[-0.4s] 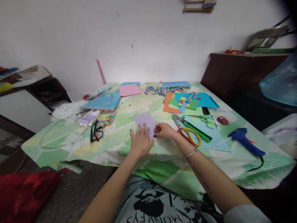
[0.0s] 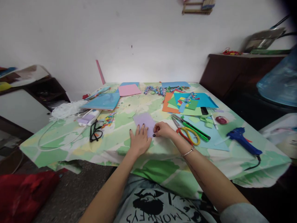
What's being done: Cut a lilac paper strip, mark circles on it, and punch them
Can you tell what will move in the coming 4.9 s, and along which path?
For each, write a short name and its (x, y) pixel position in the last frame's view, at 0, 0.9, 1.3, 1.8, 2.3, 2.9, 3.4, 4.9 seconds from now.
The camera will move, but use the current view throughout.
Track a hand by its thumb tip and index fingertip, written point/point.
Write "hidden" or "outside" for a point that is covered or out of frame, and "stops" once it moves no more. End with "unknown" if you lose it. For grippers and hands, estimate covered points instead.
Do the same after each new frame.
lilac paper sheet: (145, 125) (144, 125) (145, 123) (146, 125) (147, 125) (147, 126) (149, 134) (149, 134)
green and black utility knife: (194, 129) (194, 129) (194, 129) (194, 129) (194, 129) (199, 132) (190, 125) (202, 120)
red and yellow scissors: (185, 132) (185, 132) (185, 132) (185, 132) (185, 132) (185, 132) (187, 132) (161, 109)
left hand: (149, 136)/(148, 128) (140, 139)/(143, 129) (147, 136)/(144, 126) (147, 138)/(147, 128) (147, 138)/(147, 129) (145, 139)/(147, 130) (183, 142)/(182, 140) (159, 118)/(160, 113)

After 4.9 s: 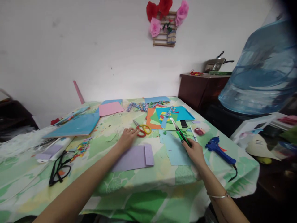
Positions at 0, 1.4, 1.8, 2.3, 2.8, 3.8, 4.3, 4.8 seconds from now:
lilac paper sheet: (134, 158) (132, 146) (132, 146) stops
green and black utility knife: (181, 135) (163, 142) (163, 142) (164, 142) (163, 142) (159, 146) (157, 148) (156, 149)
left hand: (141, 138)/(141, 133) (137, 163)/(143, 153) (142, 153)/(147, 148) (139, 153)/(147, 147) stops
right hand: (183, 142)/(183, 139) (171, 141)/(161, 139) (172, 138)/(161, 139) (173, 138)/(162, 139) (172, 138)/(161, 141) (169, 142)/(155, 143) (166, 145)/(152, 146) (167, 145)/(153, 146)

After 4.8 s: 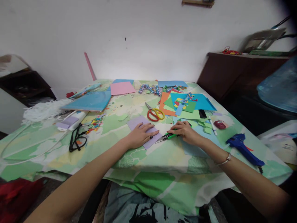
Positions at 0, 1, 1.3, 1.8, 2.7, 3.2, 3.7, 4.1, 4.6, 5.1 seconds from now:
lilac paper sheet: (144, 130) (144, 130) (144, 130) (144, 131) (145, 131) (146, 130) (146, 145) (145, 146) (153, 131) (155, 127)
green and black utility knife: (170, 136) (167, 140) (167, 140) (168, 143) (201, 138) stops
left hand: (151, 137)/(159, 132) (151, 137)/(159, 132) (151, 137)/(159, 132) (150, 135)/(158, 131) (133, 128)/(134, 116) (131, 125)/(131, 116) (134, 163)/(145, 158) (124, 161)/(135, 161) (125, 147)/(125, 141) (129, 141)/(125, 132)
right hand: (182, 133)/(166, 132) (179, 138)/(162, 135) (182, 139)/(165, 136) (183, 140)/(166, 138) (158, 134)/(158, 126) (153, 135)/(155, 120) (158, 162)/(153, 151) (164, 143)/(166, 129) (175, 136)/(180, 123) (182, 131)/(183, 122)

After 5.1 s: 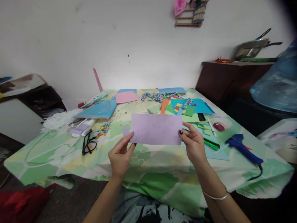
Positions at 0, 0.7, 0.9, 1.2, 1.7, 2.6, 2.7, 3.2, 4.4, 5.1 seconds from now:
lilac paper sheet: (156, 129) (152, 145) (152, 143) (150, 141) stops
left hand: (135, 142)/(132, 134) (136, 154)/(139, 151) (135, 153)/(138, 152) (143, 153)/(145, 151) (146, 149)/(147, 150) (152, 149)/(151, 146) (152, 149)/(151, 145) (143, 148)/(142, 150) (144, 146)/(141, 146) (137, 148)/(134, 145)
right hand: (179, 131)/(180, 124) (161, 155)/(158, 155) (157, 153)/(156, 155) (156, 150)/(154, 152) (157, 146)/(154, 149) (158, 147)/(156, 148) (159, 146)/(157, 148) (162, 145)/(161, 147) (160, 144)/(160, 144) (161, 144)/(165, 143)

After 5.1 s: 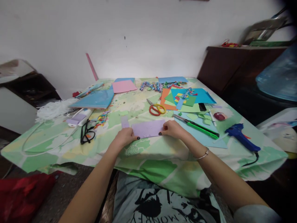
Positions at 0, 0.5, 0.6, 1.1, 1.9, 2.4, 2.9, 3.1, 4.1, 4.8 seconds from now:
left hand: (137, 137)/(133, 135) (136, 138)/(133, 136) (135, 138)/(132, 135) (139, 139)/(140, 137) (159, 150)/(152, 133) (156, 150)/(152, 134) (159, 151)/(151, 134) (157, 151)/(150, 135) (146, 139)/(143, 137) (147, 135)/(143, 138)
right hand: (161, 134)/(164, 132) (163, 135)/(167, 129) (163, 135)/(167, 128) (164, 133)/(169, 129) (161, 140)/(155, 132) (155, 141)/(151, 133) (155, 142)/(151, 133) (156, 141)/(151, 133) (159, 131)/(158, 132) (151, 133)/(150, 133)

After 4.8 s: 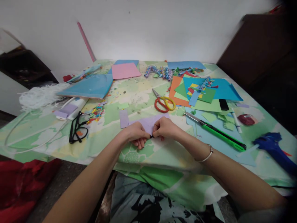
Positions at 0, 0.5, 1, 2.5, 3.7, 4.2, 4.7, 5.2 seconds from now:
lilac paper sheet: (148, 125) (149, 127) (149, 127) (152, 127) (152, 126) (151, 128) (150, 128) (152, 130)
green and black utility knife: (216, 131) (216, 131) (216, 131) (216, 131) (216, 131) (211, 128) (201, 123) (198, 126)
left hand: (151, 138)/(146, 143) (149, 139)/(146, 145) (144, 140)/(142, 146) (133, 144)/(129, 150) (154, 135)/(165, 132) (155, 136)/(162, 131) (153, 137)/(160, 131) (159, 135)/(170, 131)
right hand: (155, 136)/(155, 136) (161, 134)/(161, 135) (164, 134)/(164, 135) (178, 131)/(179, 130) (189, 126)/(187, 124) (217, 134)/(214, 130) (211, 126)/(200, 119) (210, 126)/(196, 122)

